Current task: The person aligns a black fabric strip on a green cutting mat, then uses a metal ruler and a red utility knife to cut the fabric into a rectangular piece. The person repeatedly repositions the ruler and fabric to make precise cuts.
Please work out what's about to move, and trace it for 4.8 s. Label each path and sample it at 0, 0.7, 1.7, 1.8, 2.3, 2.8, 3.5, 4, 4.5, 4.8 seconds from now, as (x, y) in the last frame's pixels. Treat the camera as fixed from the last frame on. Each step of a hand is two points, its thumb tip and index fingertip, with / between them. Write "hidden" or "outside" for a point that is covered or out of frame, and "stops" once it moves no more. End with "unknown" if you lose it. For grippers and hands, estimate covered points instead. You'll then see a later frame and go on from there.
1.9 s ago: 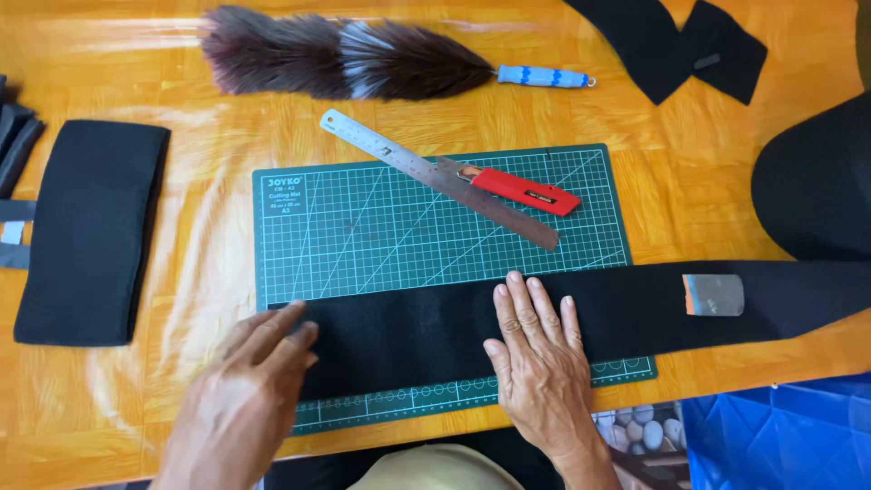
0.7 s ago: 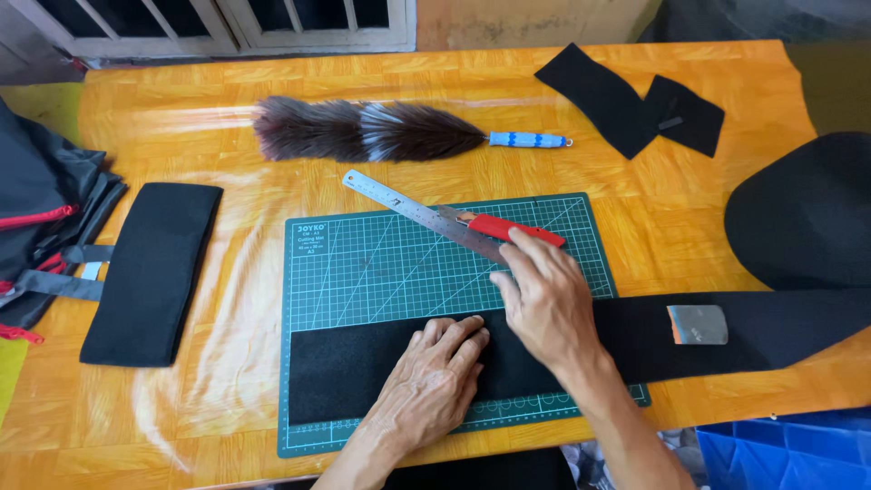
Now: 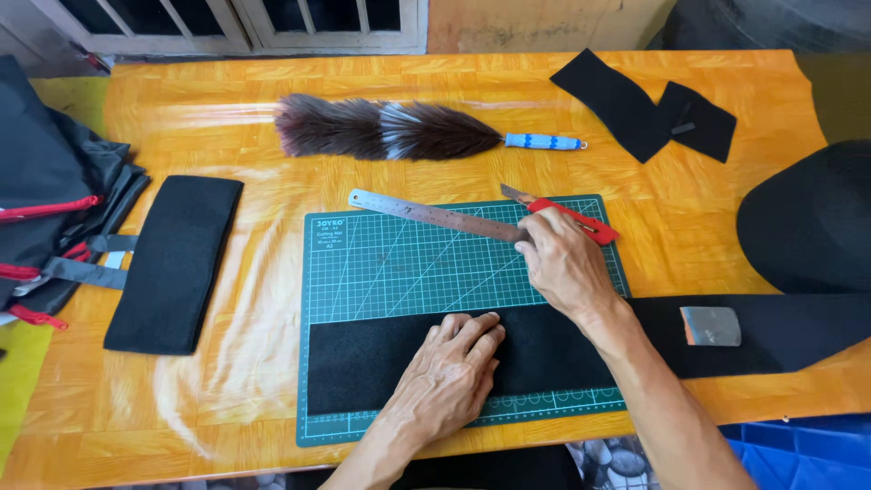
metal ruler: (456, 222) (452, 218) (510, 337) (504, 342) (501, 359) (504, 348) stops
right hand: (522, 246)/(525, 234) (519, 245)/(518, 229) (546, 429)/(538, 379) (531, 438)/(525, 384) (528, 360)/(530, 327) (506, 374)/(512, 332) (500, 378)/(504, 337) (500, 380)/(504, 339) (507, 371)/(510, 330) (566, 415)/(562, 414)

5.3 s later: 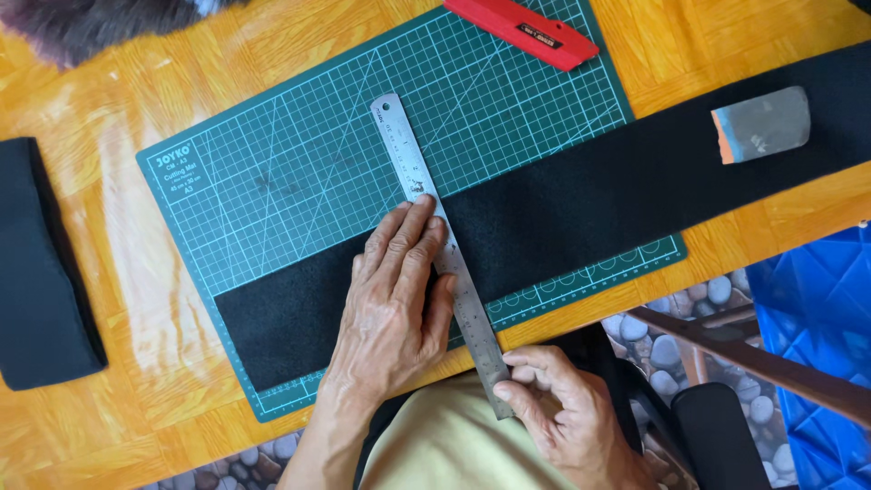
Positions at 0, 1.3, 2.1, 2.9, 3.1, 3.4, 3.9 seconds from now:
metal ruler: (448, 256) (446, 255) (446, 255) (456, 269) stops
right hand: (504, 389)/(506, 362) (505, 385)/(500, 349) (506, 383)/(498, 349) (506, 380)/(497, 336) stops

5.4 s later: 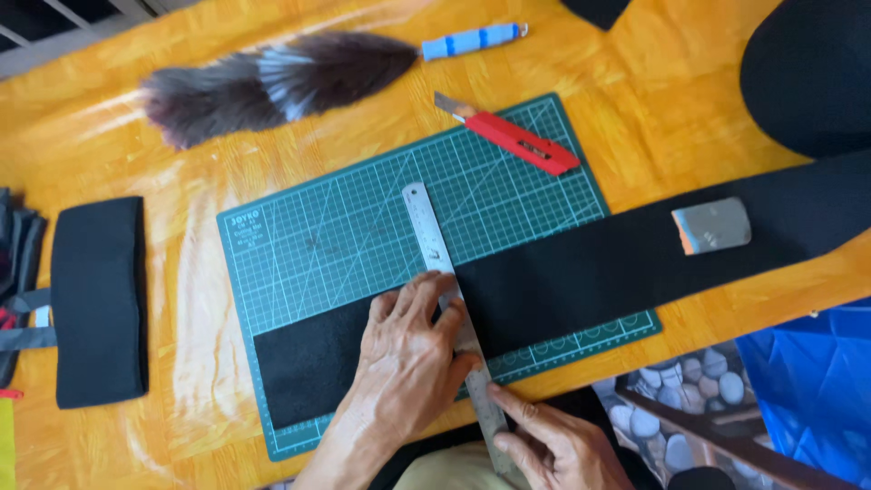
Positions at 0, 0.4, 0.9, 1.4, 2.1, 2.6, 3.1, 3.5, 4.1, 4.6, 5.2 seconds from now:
red utility knife: (510, 136) (510, 136) (481, 115) (523, 303) (746, 277) (781, 275) (735, 298) (743, 289) (514, 329) (490, 319) (479, 318)
right hand: (501, 437)/(492, 387) (519, 246)/(516, 233) (491, 133)/(481, 97) (525, 312)/(518, 253) (753, 283)/(756, 242) (759, 296)/(797, 243) (726, 321)/(741, 259) (726, 318)/(739, 257) (518, 358)/(513, 291) (498, 355)/(489, 287) (484, 363)/(477, 292)

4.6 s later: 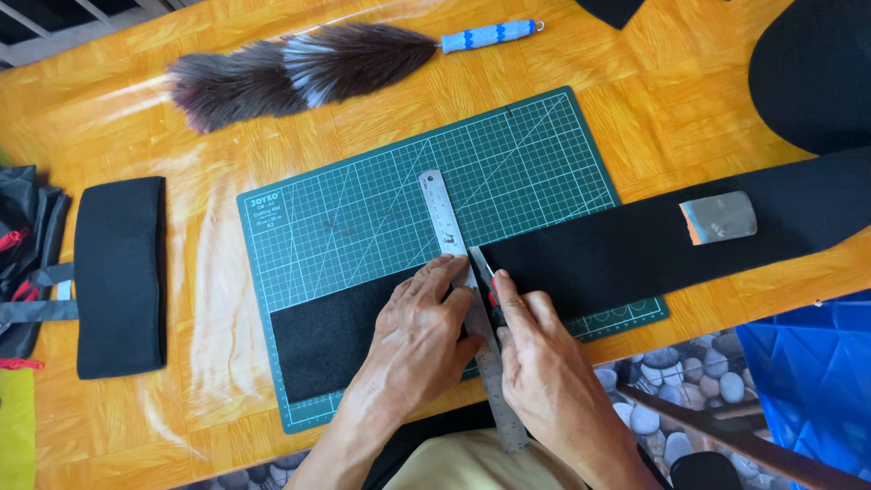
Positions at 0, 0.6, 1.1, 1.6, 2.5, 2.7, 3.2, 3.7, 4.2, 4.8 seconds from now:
red utility knife: (498, 302) (488, 302) (490, 309) (500, 335) (519, 384) (522, 387) (518, 320) (495, 306) (484, 303) (488, 320)
right hand: (506, 337)/(498, 271) (492, 344)/(486, 276) (509, 360)/(495, 292) (526, 398)/(506, 321) (539, 469)/(523, 372) (543, 479)/(526, 379) (524, 363)/(521, 291) (503, 339)/(496, 272) (494, 335)/(485, 269) (506, 369)/(492, 297)

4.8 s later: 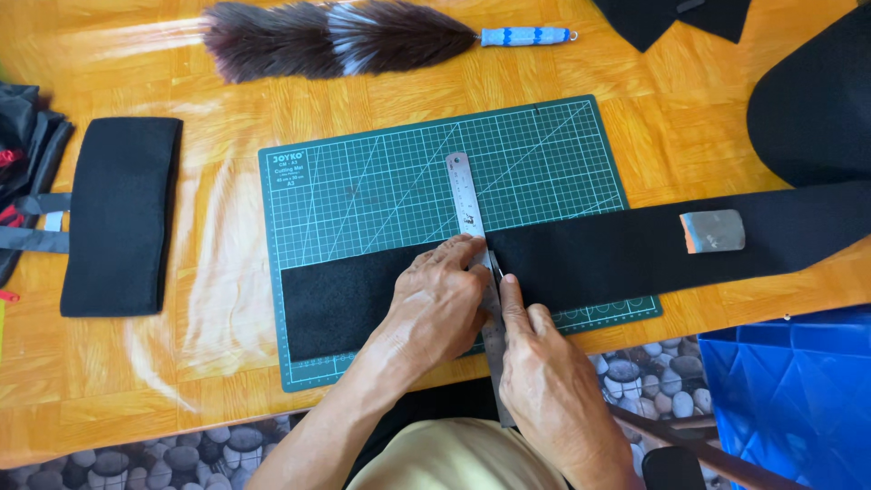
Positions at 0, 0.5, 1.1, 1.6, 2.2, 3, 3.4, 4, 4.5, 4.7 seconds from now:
red utility knife: (504, 297) (511, 327) (517, 347) (526, 364) (555, 324) (554, 307) stops
left hand: (479, 311)/(480, 276) (481, 315)/(480, 276) (478, 310)/(479, 282) (484, 313)/(481, 281) (488, 318)/(483, 281) (485, 321)/(488, 279) (486, 323)/(487, 278) (485, 329)/(486, 261) stops
right hand: (517, 344)/(510, 276) (522, 386)/(515, 308) (525, 405)/(522, 331) (533, 434)/(529, 353) (558, 369)/(563, 294) (504, 362)/(567, 277) stops

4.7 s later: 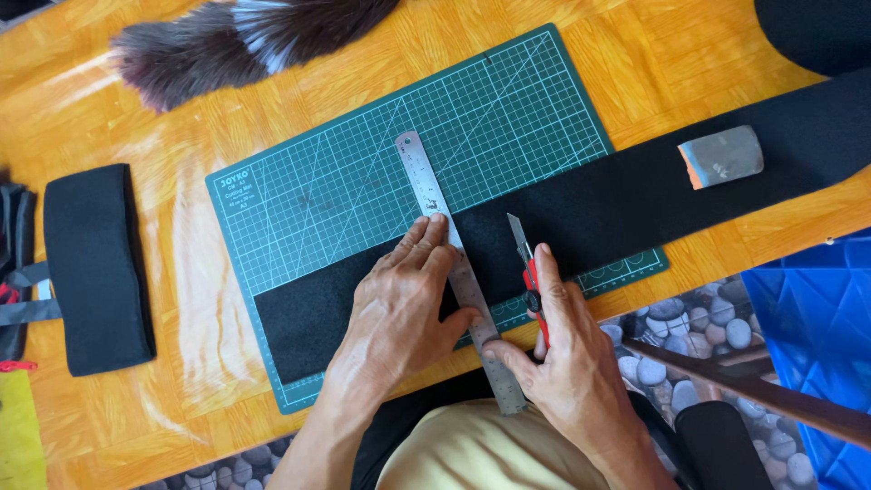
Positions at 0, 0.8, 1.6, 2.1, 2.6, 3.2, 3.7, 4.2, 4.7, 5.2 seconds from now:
red utility knife: (533, 284) (531, 285) (527, 283) (528, 285) (532, 284) (532, 286) (523, 285) (474, 261) (469, 267) (482, 293)
right hand: (485, 349)/(544, 247) (483, 347)/(543, 248) (479, 347)/(540, 247) (481, 346)/(543, 246) (485, 347)/(544, 247) (486, 349)/(544, 248) (490, 340)/(533, 247) (486, 301)/(472, 228) (477, 323)/(468, 245) (508, 355)/(484, 278)

